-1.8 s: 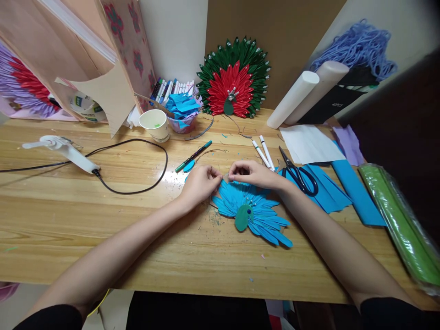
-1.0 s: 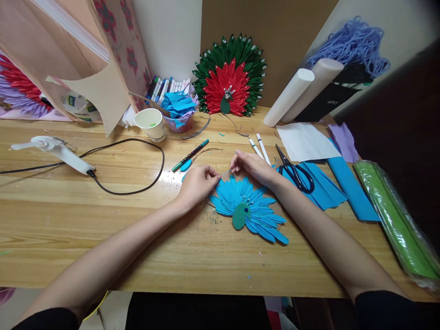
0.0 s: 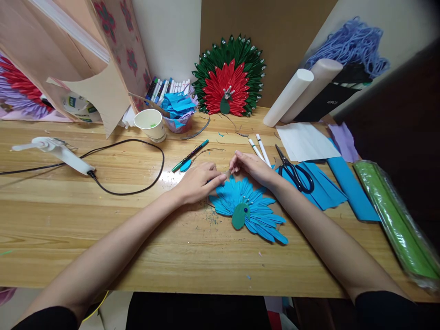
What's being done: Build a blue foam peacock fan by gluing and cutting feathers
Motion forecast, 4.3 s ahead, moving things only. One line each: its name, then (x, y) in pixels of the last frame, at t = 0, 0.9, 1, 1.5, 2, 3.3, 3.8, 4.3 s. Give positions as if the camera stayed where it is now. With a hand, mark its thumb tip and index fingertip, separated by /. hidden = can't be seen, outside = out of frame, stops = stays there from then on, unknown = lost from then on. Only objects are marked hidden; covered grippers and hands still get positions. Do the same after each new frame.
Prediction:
blue peacock fan on cardboard base: (246, 208) (246, 208) (246, 208) (246, 208) (245, 207) (249, 175) stops
small blue feather piece: hidden hidden hidden hidden (186, 176) (170, 177) stops
left hand: (226, 177)/(224, 185) (224, 177)/(225, 185) (224, 177)/(224, 186) (225, 181)/(224, 188) (223, 215)/(229, 177) (172, 180)/(169, 172) (171, 179)/(173, 181) (174, 181)/(177, 185)
right hand: (235, 151)/(230, 169) (236, 151)/(230, 169) (237, 151)/(230, 169) (236, 150)/(230, 169) (243, 152)/(243, 161) (220, 145)/(218, 148) (177, 179)/(177, 179) (177, 177)/(174, 177)

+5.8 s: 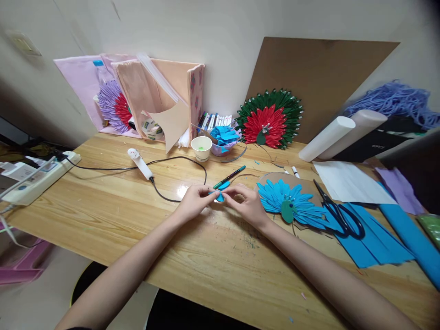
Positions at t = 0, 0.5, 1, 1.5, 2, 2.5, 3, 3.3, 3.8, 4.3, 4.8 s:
left hand: (222, 193)/(222, 198) (219, 198)/(220, 199) (215, 187)/(217, 193) (219, 188)/(223, 204) (222, 199)/(222, 198) (221, 196)/(216, 190) (224, 199)/(218, 191) (222, 202)/(218, 191) (217, 202)/(216, 186) (220, 198)/(224, 192) (220, 194)/(223, 193)
right hand: (224, 196)/(222, 196) (223, 198)/(224, 200) (229, 193)/(228, 194) (227, 198)/(223, 200) (226, 202)/(222, 203) (223, 198)/(222, 199) (222, 197)/(225, 194) (221, 200)/(225, 194) (223, 197)/(229, 193) (225, 194)/(230, 190) (227, 196)/(221, 194)

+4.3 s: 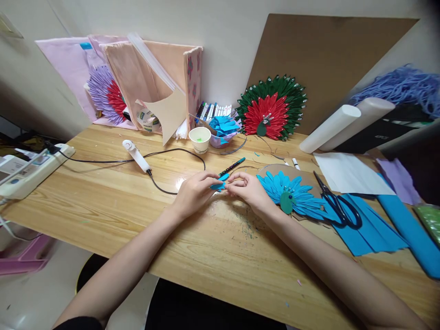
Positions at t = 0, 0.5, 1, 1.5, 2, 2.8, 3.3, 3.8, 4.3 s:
right hand: (224, 186)/(229, 182) (225, 188)/(220, 186) (225, 186)/(222, 186) (224, 192)/(220, 192) (223, 189)/(223, 188) (225, 190)/(224, 192) (224, 188)/(225, 190) stops

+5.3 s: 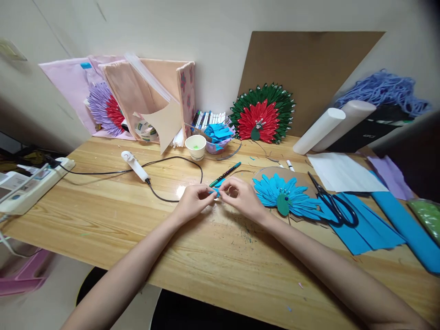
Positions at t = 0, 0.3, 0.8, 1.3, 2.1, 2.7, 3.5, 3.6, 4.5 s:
right hand: (221, 191)/(221, 192) (219, 194)/(219, 194) stops

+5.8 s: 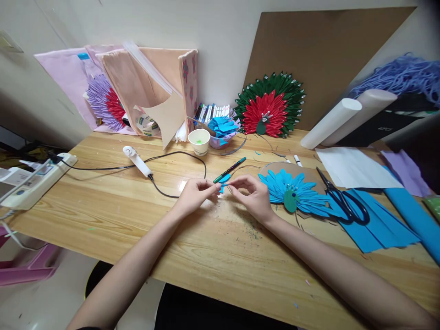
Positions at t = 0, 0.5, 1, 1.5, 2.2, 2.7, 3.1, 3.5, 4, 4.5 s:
small blue feather piece: (223, 187) (222, 189) (222, 188) (223, 189) (199, 181) (120, 186) (116, 186) stops
white hot glue gun: (137, 160) (137, 160) (137, 160) (137, 160) (137, 160) (131, 161) (137, 176) (139, 182) (144, 181) (147, 179)
left hand: (223, 185)/(220, 193) (223, 190)/(221, 193) (224, 192)/(220, 194) (223, 190)/(221, 194) (195, 175)/(196, 176) (112, 184)/(116, 185) (107, 187)/(111, 187) stops
right hand: (230, 187)/(231, 184) (224, 190)/(224, 193) (224, 190)/(225, 192) (226, 188)/(227, 191) (227, 182)/(224, 190) (130, 173)/(136, 169) (140, 183)/(149, 192) (141, 191)/(145, 197) (144, 190)/(151, 198) (146, 188)/(152, 196)

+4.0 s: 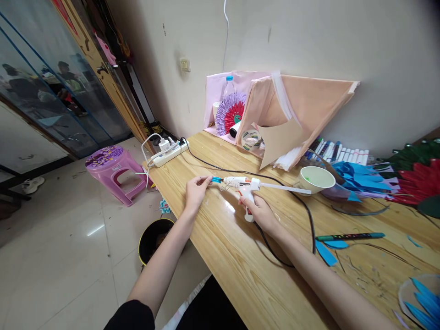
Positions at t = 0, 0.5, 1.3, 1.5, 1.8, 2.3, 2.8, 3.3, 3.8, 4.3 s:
small blue feather piece: (217, 180) (216, 179) (245, 192) (300, 209) (375, 257) (373, 266) (373, 266) (373, 267) (373, 273) (372, 275)
white hot glue gun: (245, 188) (246, 188) (243, 166) stops
left hand: (213, 177)/(212, 178) (213, 177)/(212, 178) (242, 188)/(239, 187) (296, 204)/(289, 201) (376, 250)/(359, 245) (370, 259)/(359, 255) (367, 258)/(359, 260) (369, 259)/(361, 262) (379, 272)/(368, 275) (377, 274)/(366, 274)
right hand: (240, 196)/(240, 205) (242, 195)/(241, 204) (259, 185)/(259, 180) (327, 232)/(322, 224) (396, 288)/(401, 280) (390, 285)/(389, 279) (389, 284)/(387, 281) (391, 284)/(386, 282) (389, 289)/(384, 286) (386, 289)/(382, 286)

